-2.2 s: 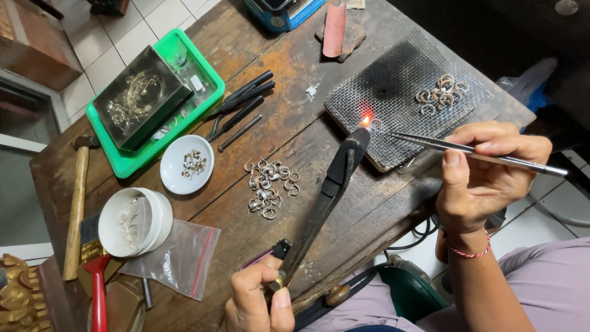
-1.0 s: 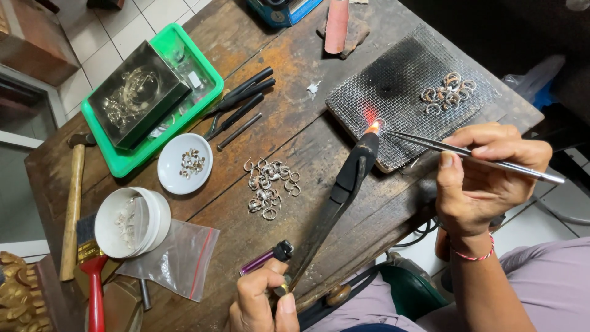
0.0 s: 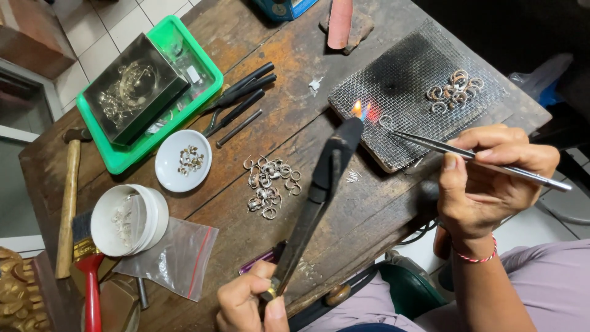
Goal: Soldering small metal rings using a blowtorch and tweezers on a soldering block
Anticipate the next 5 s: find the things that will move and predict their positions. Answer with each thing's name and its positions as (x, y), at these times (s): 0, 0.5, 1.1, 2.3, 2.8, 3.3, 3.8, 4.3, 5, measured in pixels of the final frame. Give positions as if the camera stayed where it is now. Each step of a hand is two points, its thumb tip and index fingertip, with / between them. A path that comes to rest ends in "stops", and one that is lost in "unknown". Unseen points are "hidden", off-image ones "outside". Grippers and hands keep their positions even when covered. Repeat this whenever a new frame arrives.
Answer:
black gas blowtorch: (315, 203) (300, 192) (333, 205) (280, 189) (333, 206) (308, 200) (313, 200) (299, 196) (320, 201)
steel tweezers: (481, 160) (499, 154) (499, 156) (487, 156) (482, 159) (478, 159) (480, 159) stops
left hand: (272, 297)/(261, 285) (273, 290)/(258, 276) (287, 295)/(276, 282) (265, 289)/(245, 279) (285, 296)/(275, 282) (270, 297)/(256, 283) (275, 294)/(263, 280) (265, 297)/(251, 286) (275, 299)/(263, 285)
right hand: (453, 149)/(492, 155) (478, 146)/(513, 154) (475, 147)/(510, 155) (465, 148)/(494, 153) (456, 150)/(487, 154) (454, 149)/(485, 154) (457, 149)/(486, 156) (461, 149)/(489, 156) (462, 150)/(489, 157)

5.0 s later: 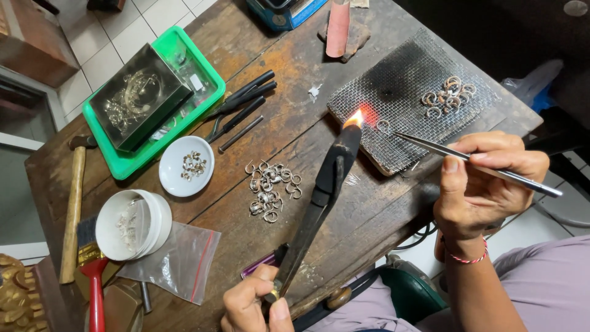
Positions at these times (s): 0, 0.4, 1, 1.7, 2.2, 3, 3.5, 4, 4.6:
black gas blowtorch: (320, 205) (308, 196) (313, 202) (330, 209) (283, 197) (297, 198) (332, 207) (280, 198) (328, 208)
left hand: (277, 301)/(265, 287) (272, 294)/(263, 280) (277, 294)/(262, 283) (285, 297)/(275, 284) (262, 300)/(244, 286) (271, 293)/(254, 283) (285, 297)/(275, 286) (265, 302)/(241, 291) (285, 297)/(275, 286)
right hand: (457, 154)/(482, 160) (459, 155)/(484, 163) (455, 154)/(484, 160) (451, 155)/(481, 160) (449, 154)/(479, 160) (465, 156)/(489, 160) (466, 153)/(492, 162) (468, 154)/(498, 162) (453, 158)/(490, 164)

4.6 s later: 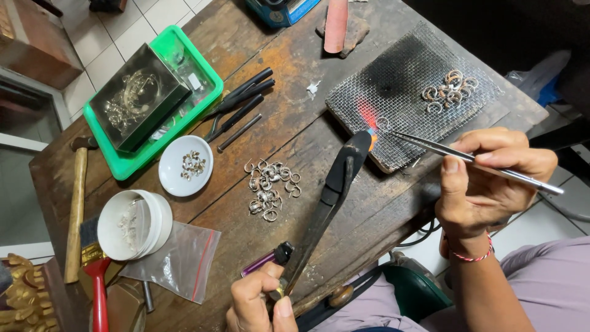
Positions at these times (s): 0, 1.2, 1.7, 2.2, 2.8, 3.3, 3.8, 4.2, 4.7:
black gas blowtorch: (326, 207) (325, 207) (282, 189) (332, 209) (300, 197) (302, 201) (327, 207) (301, 199) (330, 210)
left hand: (283, 296)/(274, 286) (280, 299)/(268, 288) (264, 293)/(244, 280) (288, 304)/(273, 282) (273, 297)/(257, 278) (273, 299)/(258, 281) (286, 297)/(271, 283) (277, 293)/(259, 278) (286, 297)/(275, 285)
right hand: (453, 154)/(491, 160) (451, 153)/(486, 159) (459, 157)/(494, 161) (473, 157)/(505, 163) (455, 155)/(488, 162) (452, 154)/(484, 164) (451, 156)/(484, 162) (450, 156)/(484, 162) (463, 158)/(499, 165)

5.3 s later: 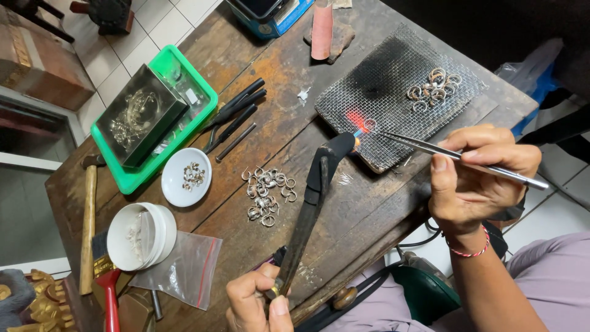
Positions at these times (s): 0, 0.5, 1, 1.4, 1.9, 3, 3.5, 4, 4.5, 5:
black gas blowtorch: (310, 208) (305, 206) (303, 204) (313, 207) (311, 208) (316, 208) (291, 205) (253, 199) (273, 195) (302, 201)
steel tweezers: (464, 159) (458, 158) (455, 156) (457, 157) (456, 158) (455, 159) (460, 159) (420, 198) (405, 202) (425, 200)
left hand: (279, 297)/(267, 283) (273, 299)/(259, 287) (274, 296)/(260, 285) (277, 297)/(267, 286) (277, 298)/(265, 287) (277, 298)/(267, 288) (267, 298)/(250, 288) (247, 303)/(232, 286) (255, 305)/(244, 284) (270, 298)/(259, 285)
right hand: (443, 152)/(476, 157) (436, 150)/(470, 155) (434, 150)/(467, 155) (433, 151)/(467, 156) (434, 151)/(468, 157) (434, 152)/(468, 158) (437, 152)/(472, 157) (403, 199)/(433, 199) (387, 205)/(408, 206) (410, 199)/(438, 202)

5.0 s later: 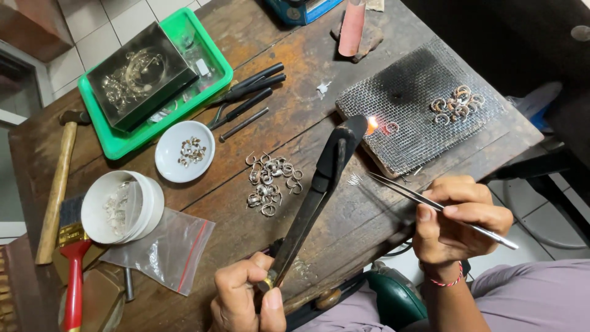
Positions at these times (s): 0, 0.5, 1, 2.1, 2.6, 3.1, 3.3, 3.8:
black gas blowtorch: (316, 194) (303, 188) (309, 188) (308, 189) (307, 189) (307, 188) (308, 184) (302, 178)
steel tweezers: (443, 209) (496, 159) (477, 158) (529, 138) (560, 132) (558, 137) (527, 157) (360, 211)
small silver ring: (392, 127) (392, 127) (392, 127) (431, 117) (460, 92) (460, 94) hidden hidden
left hand: (272, 289)/(260, 275) (270, 287)/(253, 269) (271, 287)/(256, 271) (267, 282)/(258, 272) (268, 282)/(258, 275) (267, 282)/(256, 272) (269, 289)/(256, 267) (262, 291)/(250, 267)
right hand: (428, 206)/(456, 213) (478, 152)/(506, 160) (454, 145)/(485, 155) (522, 138)/(557, 141) (539, 112)/(565, 133) (538, 120)/(564, 137) (524, 160)/(542, 180) (341, 206)/(358, 208)

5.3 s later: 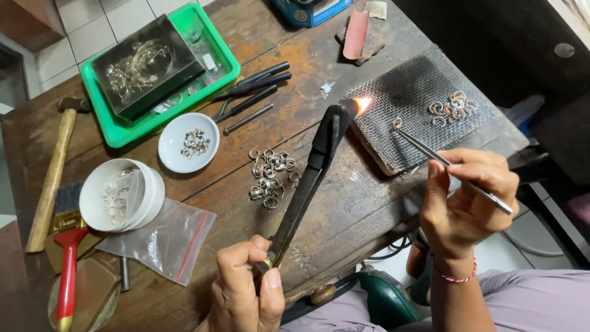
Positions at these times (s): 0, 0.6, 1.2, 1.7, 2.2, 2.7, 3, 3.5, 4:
black gas blowtorch: (311, 177) (328, 188) (309, 182) (317, 188) (314, 184) (327, 188) (335, 191) (328, 191) (338, 195)
steel tweezers: (452, 169) (507, 174) (481, 161) (502, 138) (492, 139) (487, 135) (491, 147) (477, 151) (477, 156)
small silver ring: (396, 124) (408, 129) (408, 129) (406, 128) (406, 128) (392, 123) stops
left hand: (271, 278)/(259, 254) (284, 277)/(269, 260) (274, 274)/(260, 255) (277, 273)/(265, 262) (276, 271)/(264, 258) (283, 274)/(268, 261) (284, 276)/(270, 260) (281, 274)/(272, 263) (286, 276)/(276, 264)
right hand: (436, 161)/(458, 173) (489, 165)/(516, 176) (464, 151)/(490, 159) (476, 130)/(512, 134) (468, 129)/(498, 131) (460, 126)/(498, 127) (473, 139)/(508, 147) (462, 145)/(495, 151) (457, 147)/(489, 155)

